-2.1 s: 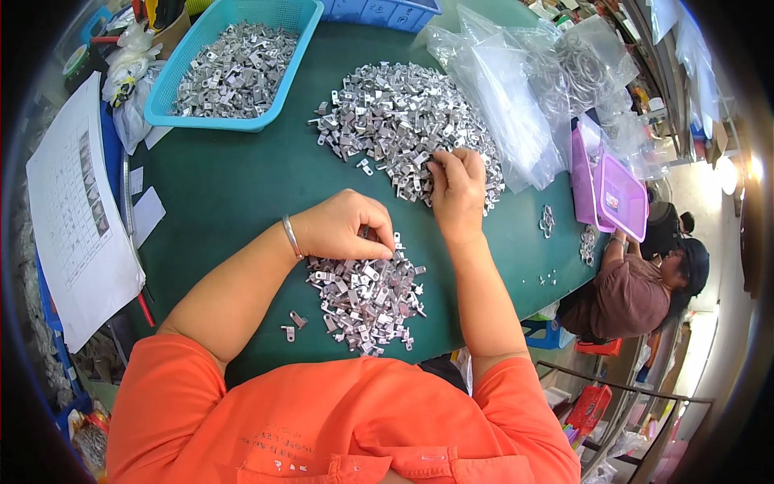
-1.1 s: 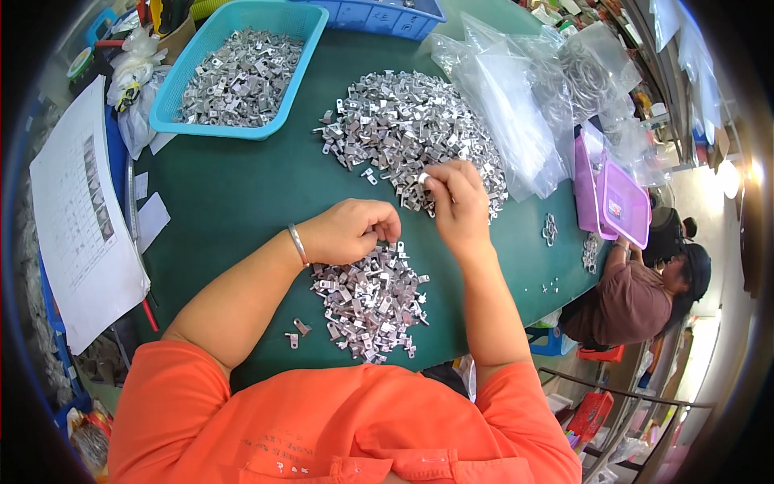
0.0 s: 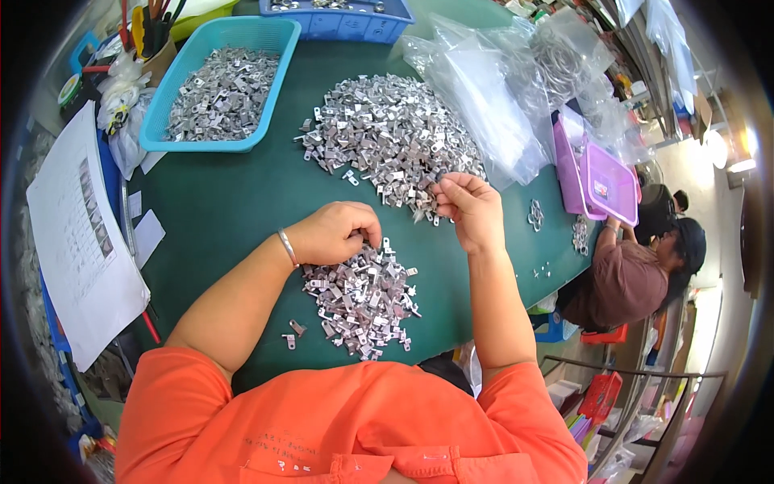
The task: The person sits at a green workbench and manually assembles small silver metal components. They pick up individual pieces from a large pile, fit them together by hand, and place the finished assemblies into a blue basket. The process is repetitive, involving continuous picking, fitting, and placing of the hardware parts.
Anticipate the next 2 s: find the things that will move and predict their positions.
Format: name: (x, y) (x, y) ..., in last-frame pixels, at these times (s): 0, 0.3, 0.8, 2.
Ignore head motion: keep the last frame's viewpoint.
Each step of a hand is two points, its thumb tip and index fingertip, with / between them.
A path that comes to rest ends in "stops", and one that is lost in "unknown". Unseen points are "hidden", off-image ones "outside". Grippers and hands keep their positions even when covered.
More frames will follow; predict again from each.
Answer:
heap of small silver brackets: (363, 300) (363, 300) (363, 300) (349, 271)
small silver bracket: (435, 185) (420, 279) (420, 279) hidden
left hand: (358, 238)/(371, 244) (344, 223)/(353, 223) (322, 266)/(325, 245) (325, 240)/(335, 229)
right hand: (446, 177)/(444, 174) (438, 237)/(434, 229) (425, 282)/(428, 278) (330, 283)/(358, 231)

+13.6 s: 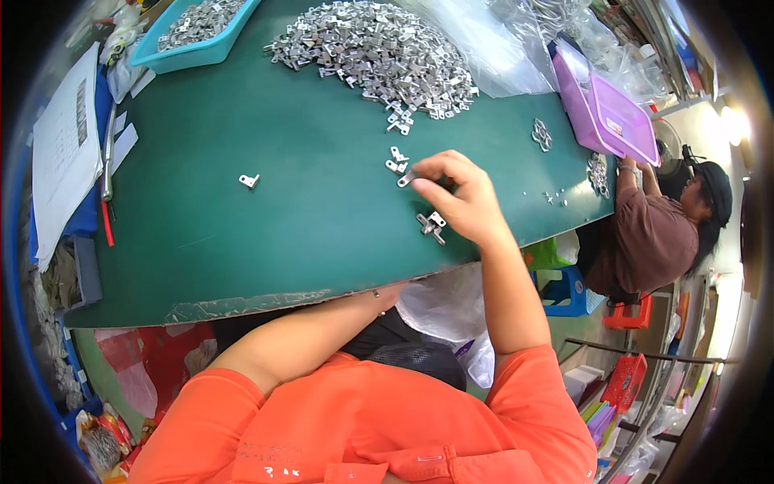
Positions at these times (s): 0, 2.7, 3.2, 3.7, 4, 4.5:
small bunch of silver brackets: (432, 225) (416, 229) (449, 227) stops
small silver bracket: hidden hidden hidden (405, 159) (403, 154) (422, 178)
right hand: (422, 188)/(423, 176) (415, 243)/(405, 226) (406, 125)/(397, 98) (420, 138)/(415, 128) (411, 159)/(410, 148) (431, 180)/(423, 171)

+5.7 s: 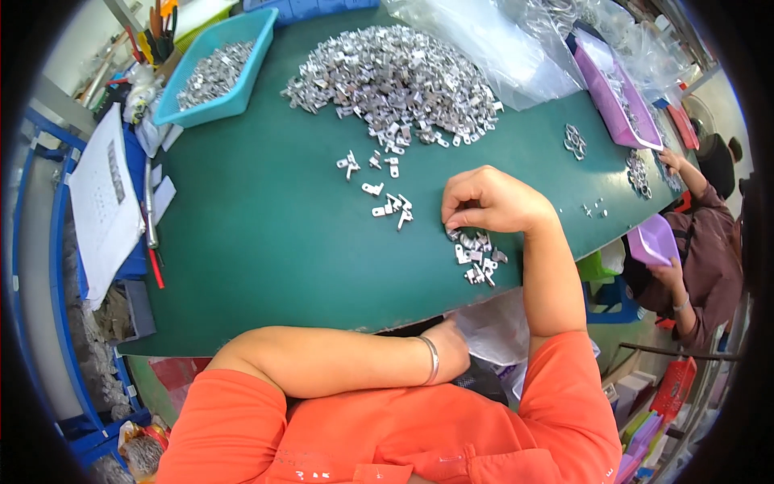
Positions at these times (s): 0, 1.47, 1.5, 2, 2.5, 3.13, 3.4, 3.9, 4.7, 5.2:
small silver bracket: (373, 189) (382, 262) (376, 277) stops
small silver bracket: hidden (380, 216) (380, 216) (378, 206) (378, 239) (353, 255) stops
small silver bracket: hidden (391, 207) (391, 207) (397, 205) (421, 224) (428, 238) (428, 238) (428, 238) hidden hidden
small silver bracket: hidden (376, 160) (376, 160) (376, 160) (376, 160) (403, 194) (409, 199) (418, 229) stops
small silver bracket: hidden hidden hidden hidden hidden (370, 188) (370, 178) (358, 230) (397, 244) (397, 244)
small silver bracket: hidden hidden hidden hidden hidden hidden hidden (368, 187) (379, 199) (381, 251)
left hand: (450, 362)/(448, 350) (380, 235)/(380, 222) (382, 228)/(381, 211) (370, 205)/(375, 197) (367, 213)/(372, 201) (366, 205)/(372, 188) (371, 209)/(371, 198) (351, 240)/(355, 224) (373, 190)/(375, 188) (373, 224)/(380, 216)
right hand: (452, 227)/(449, 219) (424, 226)/(423, 217) (417, 222)/(417, 215) (410, 204)/(401, 196) (427, 235)/(417, 224) (412, 194)/(406, 189) (421, 197)/(420, 195) (386, 193)/(382, 185) (436, 139)/(423, 126) (431, 161)/(417, 153)

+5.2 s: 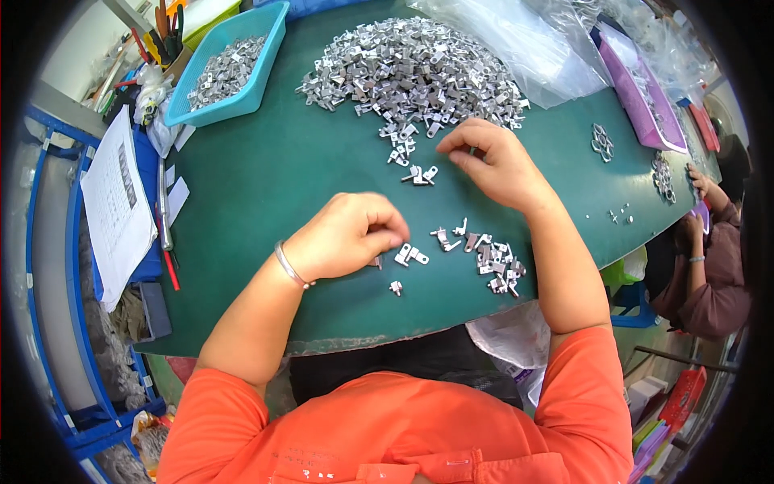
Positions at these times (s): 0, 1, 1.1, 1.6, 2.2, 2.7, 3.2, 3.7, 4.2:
small silver bracket: hidden (433, 181) (438, 190) (431, 218) (431, 218) (431, 218) (431, 218) hidden hidden
small silver bracket: hidden (410, 203) (410, 203) (412, 195) (413, 255) (413, 255) (413, 255) (413, 255) hidden
small silver bracket: hidden hidden hidden (412, 166) (437, 196) (445, 222) (445, 222) hidden hidden
small silver bracket: hidden hidden hidden hidden (403, 189) (409, 175) (423, 237) (423, 237) hidden
small silver bracket: hidden hidden hidden hidden hidden (416, 158) (428, 173) (434, 216) hidden
small silver bracket: hidden hidden hidden hidden hidden hidden (396, 157) (400, 166) (437, 224)
small silver bracket: hidden hidden hidden hidden hidden hidden hidden (435, 133) (447, 186)
left hand: (395, 228)/(402, 219) (396, 219)/(404, 200) (403, 219)/(410, 196) (398, 192)/(404, 189) (403, 193)/(409, 175) (400, 186)/(400, 158) (390, 188)/(398, 170) (394, 180)/(394, 151) (428, 225)/(437, 212)
right hand: (455, 161)/(440, 153) (433, 180)/(439, 183) (434, 176)/(439, 191) (433, 160)/(411, 148) (450, 196)/(442, 192) (431, 164)/(426, 151) (437, 182)/(435, 168) (452, 136)/(438, 126) (458, 191)/(451, 180)

